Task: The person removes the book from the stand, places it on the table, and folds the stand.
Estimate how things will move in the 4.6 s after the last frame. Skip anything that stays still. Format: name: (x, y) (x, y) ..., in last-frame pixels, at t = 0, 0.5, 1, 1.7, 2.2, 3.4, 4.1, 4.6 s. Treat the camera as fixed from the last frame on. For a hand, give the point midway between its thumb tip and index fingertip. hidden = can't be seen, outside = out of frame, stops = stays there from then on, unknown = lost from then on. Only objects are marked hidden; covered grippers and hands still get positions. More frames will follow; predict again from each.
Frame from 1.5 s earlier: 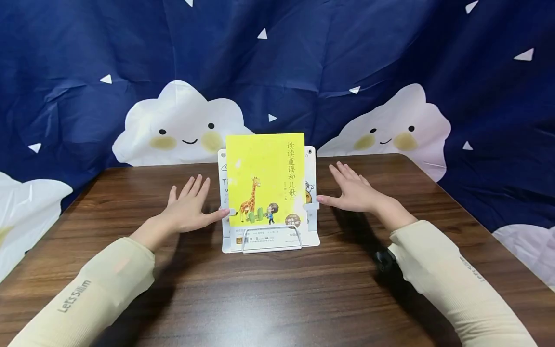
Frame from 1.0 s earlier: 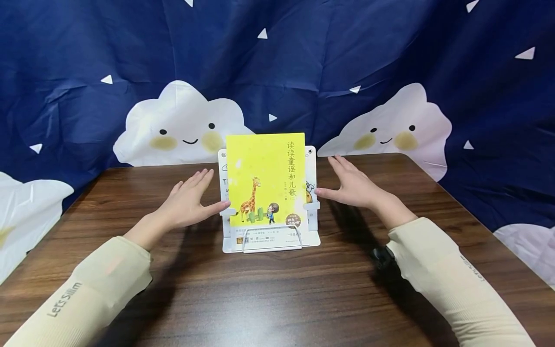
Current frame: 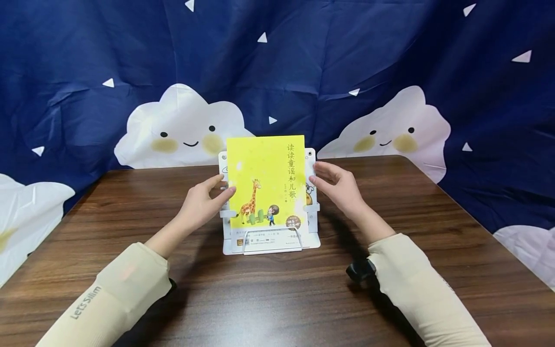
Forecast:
yellow children's book: (267, 192) (267, 192) (268, 191) (268, 192) (267, 191) (266, 176) (268, 154) (274, 137)
left hand: (237, 180) (234, 186) (235, 191) (236, 192) (237, 191) (235, 180) (236, 159) (239, 142)
right hand: (319, 171) (318, 177) (317, 183) (310, 182) (310, 182) (310, 170) (314, 150) (322, 133)

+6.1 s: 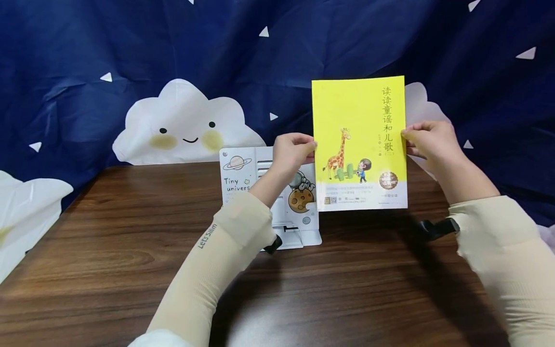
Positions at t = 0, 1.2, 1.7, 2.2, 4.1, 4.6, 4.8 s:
yellow children's book: (360, 145) (387, 199) (386, 210) (387, 216) (386, 222) (393, 223) (393, 223)
left hand: (323, 144) (354, 191) (355, 204) (359, 211) (362, 211) (366, 213) (361, 211)
right hand: (406, 131) (421, 184) (420, 199) (419, 207) unknown

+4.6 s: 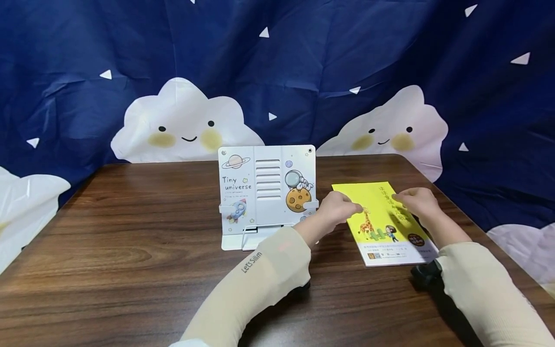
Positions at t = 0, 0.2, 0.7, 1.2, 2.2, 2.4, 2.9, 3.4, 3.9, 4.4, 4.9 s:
left hand: (363, 213) (358, 210) (346, 203) (322, 204) (239, 190) (224, 187) (224, 196) (228, 199) (230, 201) (231, 208) (234, 219)
right hand: (401, 196) (396, 193) (369, 183) (339, 184) (315, 193) (315, 194) (314, 197) (315, 197) (315, 197) (314, 193) (313, 189)

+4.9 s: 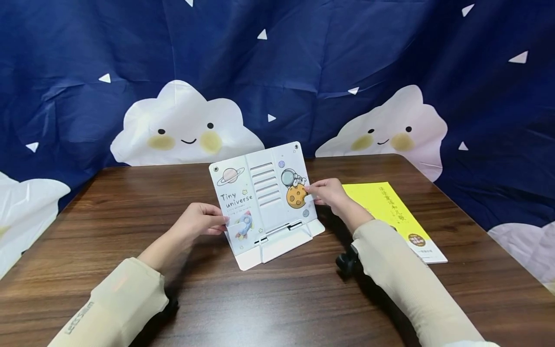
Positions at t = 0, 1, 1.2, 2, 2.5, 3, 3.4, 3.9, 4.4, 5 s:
white folding book stand with space cartoons: (265, 202) (267, 208) (269, 209) (279, 212) (280, 211) (278, 210) (275, 210) stops
left hand: (234, 221) (254, 241) (262, 246) (287, 250) (293, 248) (295, 245) (293, 242) (292, 245) (289, 247) (254, 226)
right hand: (312, 190) (304, 182) (302, 181) (298, 178) (291, 177) (284, 175) (280, 174) (281, 173) (281, 174) (290, 197)

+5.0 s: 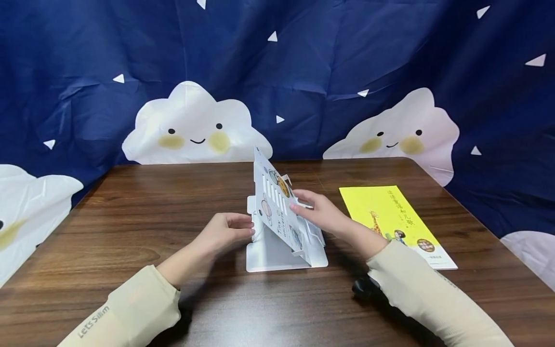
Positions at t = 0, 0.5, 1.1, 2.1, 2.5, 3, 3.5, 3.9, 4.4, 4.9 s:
white folding book stand with space cartoons: (280, 212) (280, 212) (279, 212) (280, 212) (287, 212) (293, 213) stops
left hand: (261, 227) (253, 219) (264, 216) (270, 218) (269, 218) (272, 214) (278, 208) (282, 209) (287, 211) (293, 218)
right hand: (297, 199) (290, 228) (290, 232) (293, 231) (302, 229) (309, 227) stops

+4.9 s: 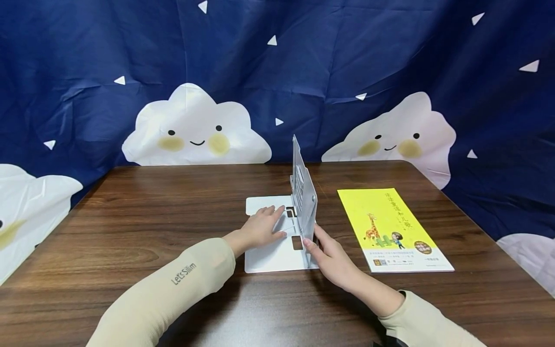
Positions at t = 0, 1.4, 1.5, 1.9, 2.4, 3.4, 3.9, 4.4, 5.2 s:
white folding book stand with space cartoons: (295, 214) (295, 214) (295, 214) (294, 213) (293, 213) (282, 213) (276, 214) (268, 217) (262, 223)
left hand: (291, 219) (292, 225) (292, 225) (287, 213) (281, 175) (280, 167) (266, 177) (248, 191) (233, 210)

